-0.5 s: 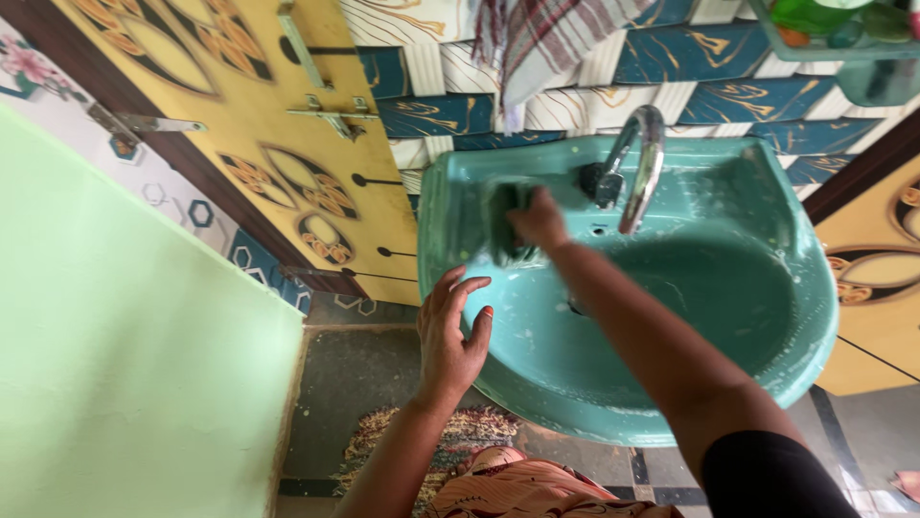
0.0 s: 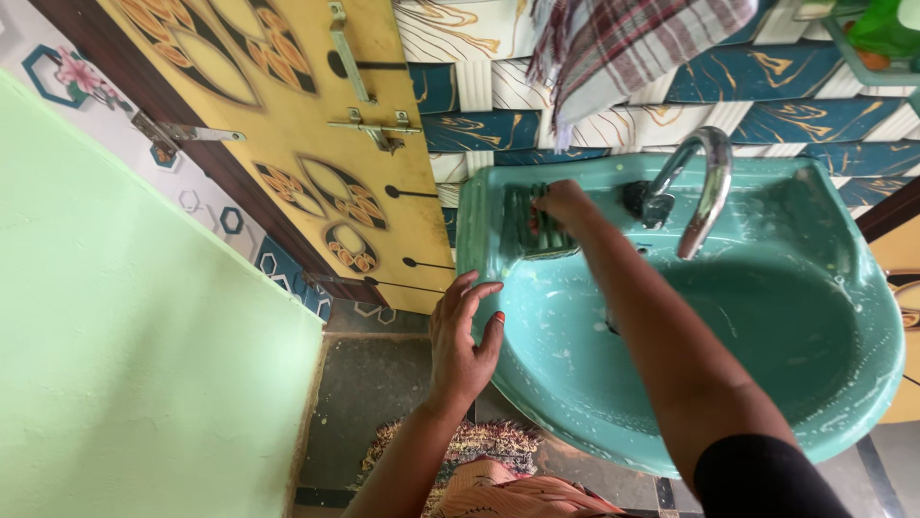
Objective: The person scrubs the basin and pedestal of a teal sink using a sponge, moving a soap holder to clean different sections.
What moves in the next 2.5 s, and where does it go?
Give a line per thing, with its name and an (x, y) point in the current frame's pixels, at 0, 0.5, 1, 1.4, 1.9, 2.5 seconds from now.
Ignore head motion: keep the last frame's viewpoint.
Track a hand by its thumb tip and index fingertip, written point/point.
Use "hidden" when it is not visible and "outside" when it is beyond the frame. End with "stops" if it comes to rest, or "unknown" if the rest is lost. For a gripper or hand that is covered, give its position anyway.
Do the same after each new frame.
dark green scrub sponge: (542, 223) (538, 223) (592, 225) (562, 232) (755, 252) (670, 328)
left hand: (502, 316)/(498, 288) (499, 312)/(496, 283) (488, 313)/(486, 286) (502, 313)/(498, 287) (546, 309)/(546, 281) (624, 260)/(631, 233)
right hand: (527, 201)/(526, 203) (536, 193)/(534, 197) (592, 199)/(589, 202) (562, 214)/(557, 216) (764, 221)/(757, 224) (666, 316)/(653, 304)

